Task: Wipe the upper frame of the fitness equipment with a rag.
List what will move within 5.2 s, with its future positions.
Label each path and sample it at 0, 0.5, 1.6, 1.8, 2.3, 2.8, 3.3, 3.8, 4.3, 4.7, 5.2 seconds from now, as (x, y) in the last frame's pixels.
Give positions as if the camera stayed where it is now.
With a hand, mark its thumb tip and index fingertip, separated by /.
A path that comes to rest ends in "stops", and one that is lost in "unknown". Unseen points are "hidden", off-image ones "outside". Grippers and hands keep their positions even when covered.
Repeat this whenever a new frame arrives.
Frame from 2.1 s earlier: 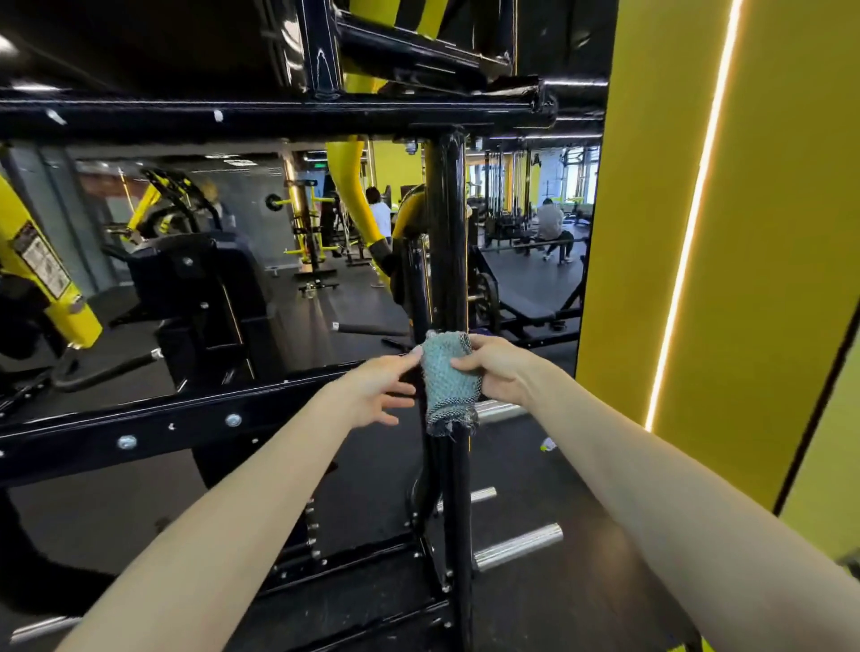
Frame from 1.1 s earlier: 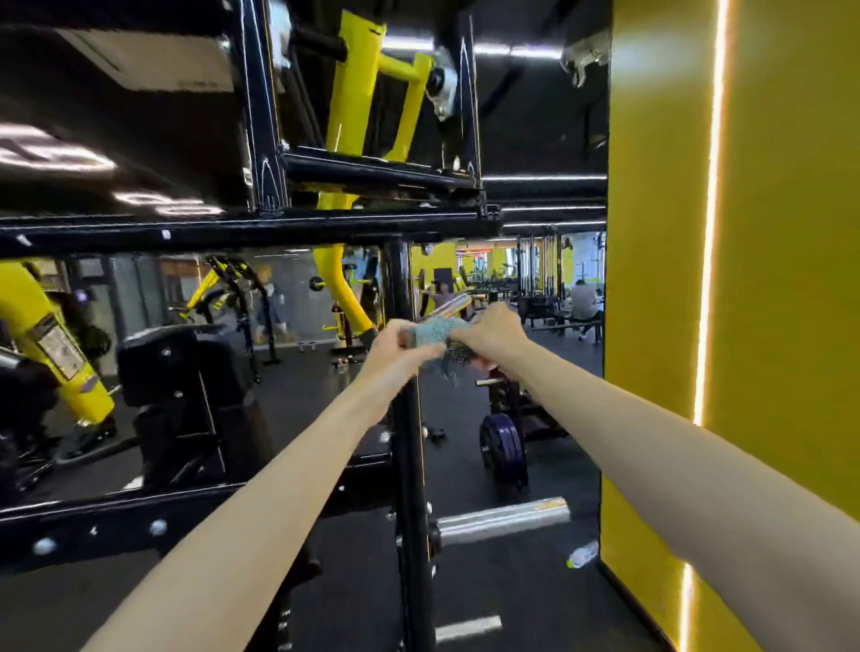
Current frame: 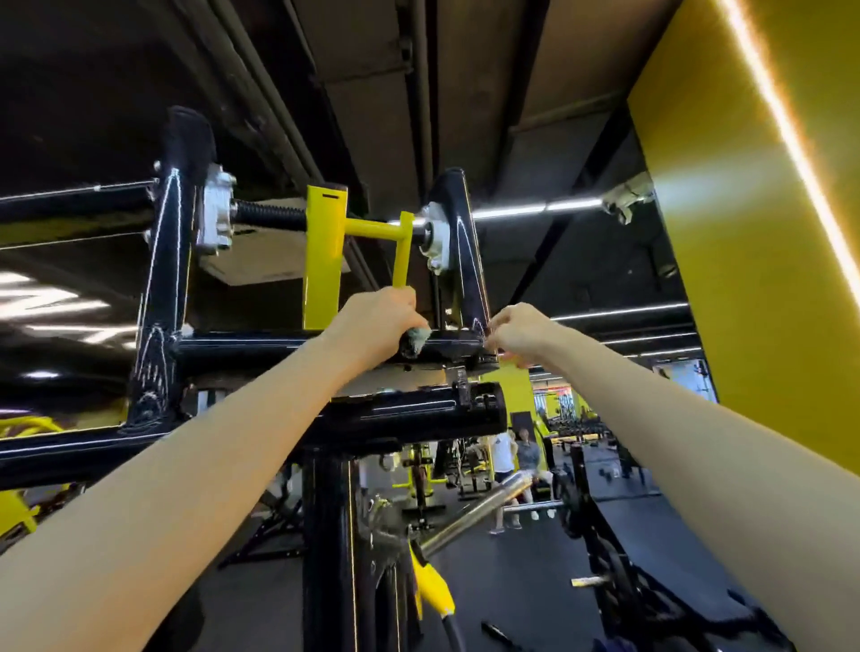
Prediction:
blue-green cleaning rag: (415, 340) (419, 339) (443, 339) (464, 341) (460, 343) (455, 342) (398, 338) (363, 325) (427, 325) (378, 323) (336, 329)
left hand: (397, 321)/(425, 323) (389, 328)/(419, 330) (418, 324)/(453, 328) (444, 324)/(469, 328) (442, 321)/(471, 328) (437, 321)/(463, 339) (378, 325)/(411, 339) (348, 317)/(378, 324) (417, 322)/(418, 334) (357, 316)/(373, 324) (304, 328)/(342, 312)
right hand: (486, 343)/(492, 335) (460, 320)/(491, 302) (479, 313)/(478, 322) (479, 312)/(476, 324) (482, 313)/(485, 327) (482, 312)/(500, 322) (483, 310)/(500, 317) (470, 329)/(443, 309) (434, 322)/(430, 329) (424, 312)/(405, 289) (359, 348)/(368, 321)

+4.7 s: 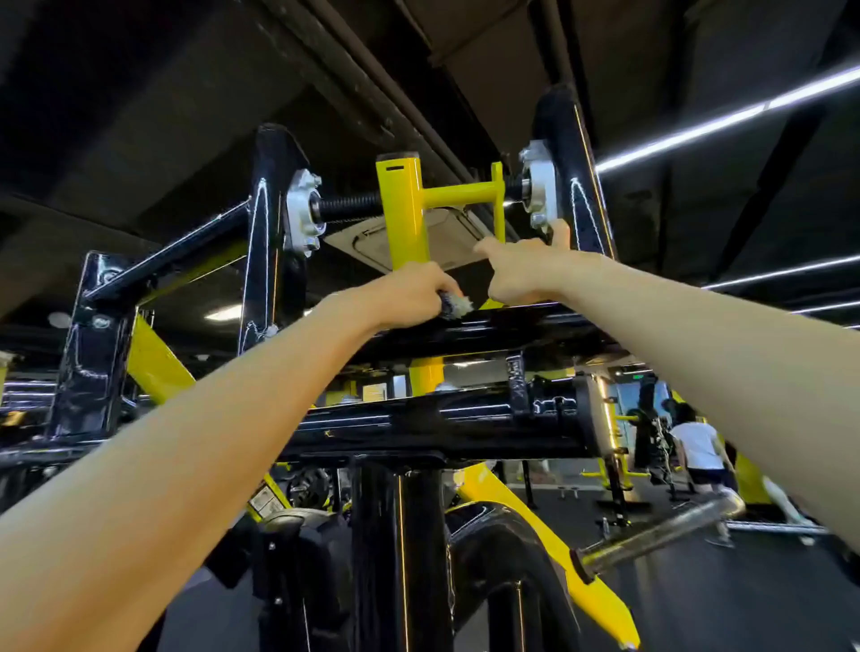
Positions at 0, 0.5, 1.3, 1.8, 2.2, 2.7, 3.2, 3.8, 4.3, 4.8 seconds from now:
blue-green cleaning rag: (454, 305) (404, 317) (371, 320) (427, 326) (395, 319) (357, 319) (392, 319) (330, 322) (328, 343) (326, 364)
left hand: (424, 299)/(451, 306) (367, 319)/(411, 297) (348, 326)/(361, 314) (399, 330)/(430, 313) (371, 324)/(403, 303) (338, 316)/(351, 305) (365, 322)/(395, 302) (299, 332)/(324, 293) unknown
right hand: (506, 284)/(487, 259) (428, 336)/(444, 304) (435, 336)/(446, 308) (443, 340)/(444, 310) (461, 322)/(443, 312) (467, 307)/(448, 305) (455, 329)/(433, 311) (465, 325)/(445, 314) (458, 331)/(430, 302) (459, 317)/(439, 301)

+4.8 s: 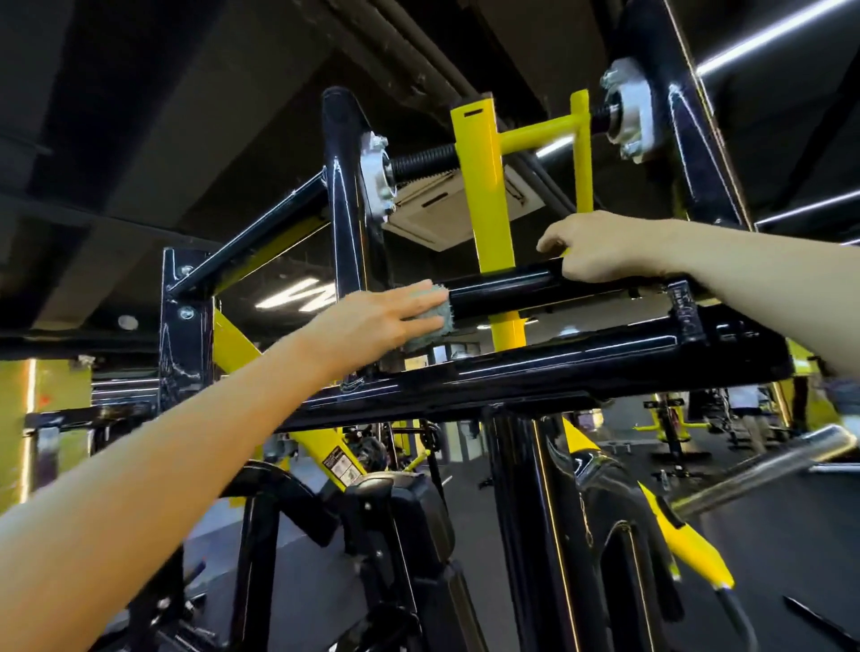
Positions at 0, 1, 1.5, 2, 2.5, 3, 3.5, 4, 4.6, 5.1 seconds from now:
blue-green cleaning rag: (431, 321) (696, 250) (544, 309) (408, 268) (557, 243) (516, 282) (248, 333) (188, 360) (227, 339) (252, 341)
left hand: (383, 335)/(433, 314) (667, 237)/(723, 245) (495, 316)/(519, 319) (400, 278)/(411, 278) (540, 245)/(558, 251) (501, 274)/(539, 271) (231, 318)/(249, 322) (126, 327)/(210, 343) (208, 336)/(231, 337) (237, 322)/(258, 321)
right hand: (567, 259)/(538, 246) (790, 219)/(768, 156) (582, 229)/(574, 240) (563, 243)/(556, 235) (579, 214)/(590, 191) (572, 175)/(560, 156) (251, 320)/(250, 302) (191, 319)/(173, 321) (224, 338)/(236, 329) (237, 307)/(242, 285)

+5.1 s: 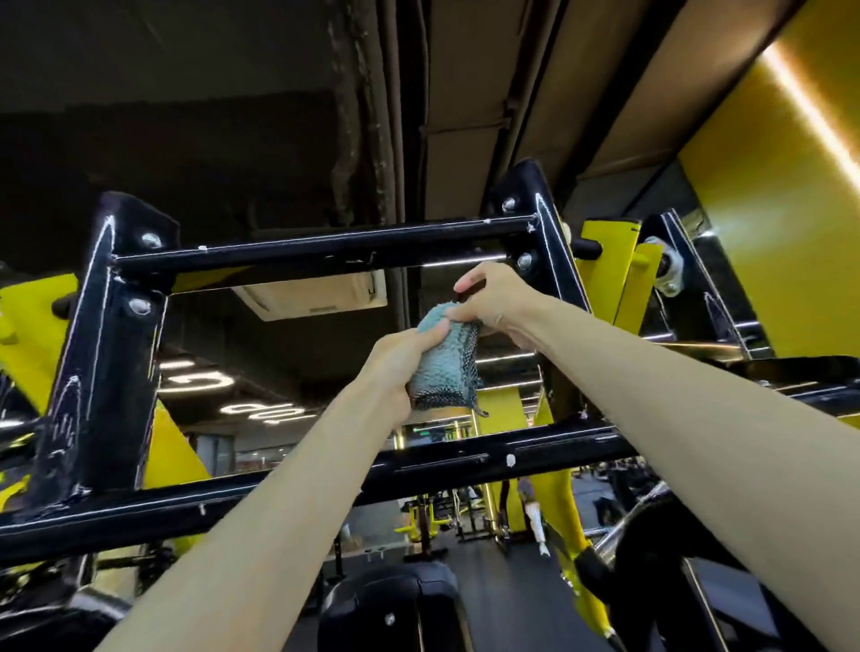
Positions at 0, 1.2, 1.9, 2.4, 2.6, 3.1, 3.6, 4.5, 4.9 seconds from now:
blue-green cleaning rag: (445, 360) (486, 224) (435, 242) (474, 230) (429, 235) (454, 232) (443, 239) (385, 240) (461, 221)
left hand: (454, 333)/(452, 338) (474, 257)/(486, 212) (477, 243)/(467, 215) (519, 241)/(517, 210) (454, 248)/(451, 201) (494, 243)/(497, 214) (487, 244)/(497, 205) (436, 240)/(430, 213) (474, 219)/(465, 204)
right hand: (443, 314)/(452, 290) (531, 258)/(562, 203) (529, 255)/(552, 197) (534, 253)/(567, 203) (530, 258)/(562, 205) (529, 256)/(578, 199) (511, 268)/(518, 221) (519, 219)/(509, 155) (518, 219)/(512, 159)

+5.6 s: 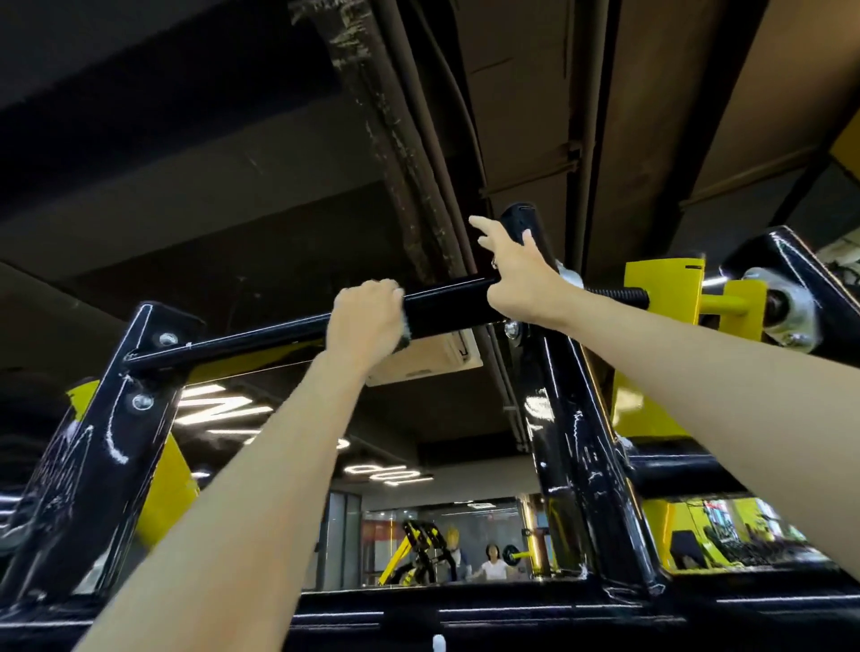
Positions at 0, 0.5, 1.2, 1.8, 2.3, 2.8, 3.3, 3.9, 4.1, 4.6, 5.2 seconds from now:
blue-green cleaning rag: (400, 327) (291, 340) (228, 348) (178, 355) (194, 350) (219, 354) (273, 340) (295, 347) (310, 335) (256, 358) (322, 349)
left hand: (392, 294)/(395, 299) (279, 331)/(294, 314) (178, 358)/(185, 342) (174, 369)/(174, 332) (216, 360)/(216, 328) (224, 357)/(231, 327) (276, 357)/(281, 313) (279, 370)/(320, 359) (302, 360)/(338, 345) (262, 378)/(295, 357) (334, 382)/(364, 357)
right hand: (504, 292)/(474, 217) (372, 311)/(356, 252) (218, 364)/(243, 331) (227, 352)/(246, 326) (242, 348)/(248, 329) (269, 364)/(249, 308) (378, 340)/(363, 287) (393, 320)/(377, 290) (385, 318)/(373, 286) stops

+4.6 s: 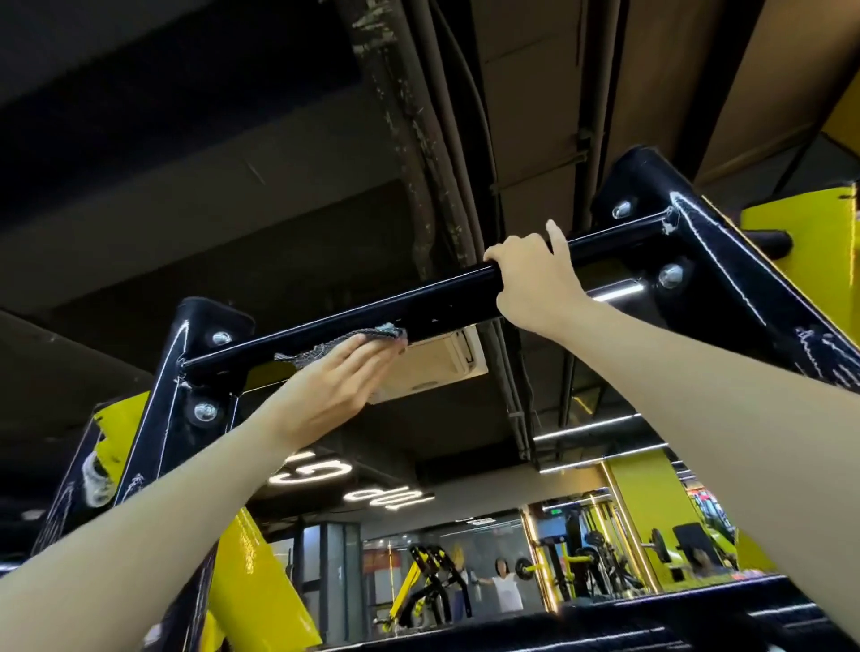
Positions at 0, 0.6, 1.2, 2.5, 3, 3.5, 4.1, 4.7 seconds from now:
blue-green cleaning rag: (349, 343) (429, 324) (398, 296) (345, 319) (577, 271) (431, 298) (213, 362) (74, 413)
left hand: (357, 366)/(396, 337) (449, 361)/(479, 330) (395, 329)/(438, 300) (331, 363)/(386, 317) (574, 317)/(623, 283) (409, 349)/(472, 313) (185, 401)/(250, 390) (120, 450)/(141, 383)
right hand: (503, 283)/(486, 252) (501, 286)/(486, 250) (497, 285)/(483, 254) (568, 315)/(537, 225) (685, 322)/(700, 213) (568, 352)/(550, 237) (352, 363)/(339, 295) (333, 419)/(340, 367)

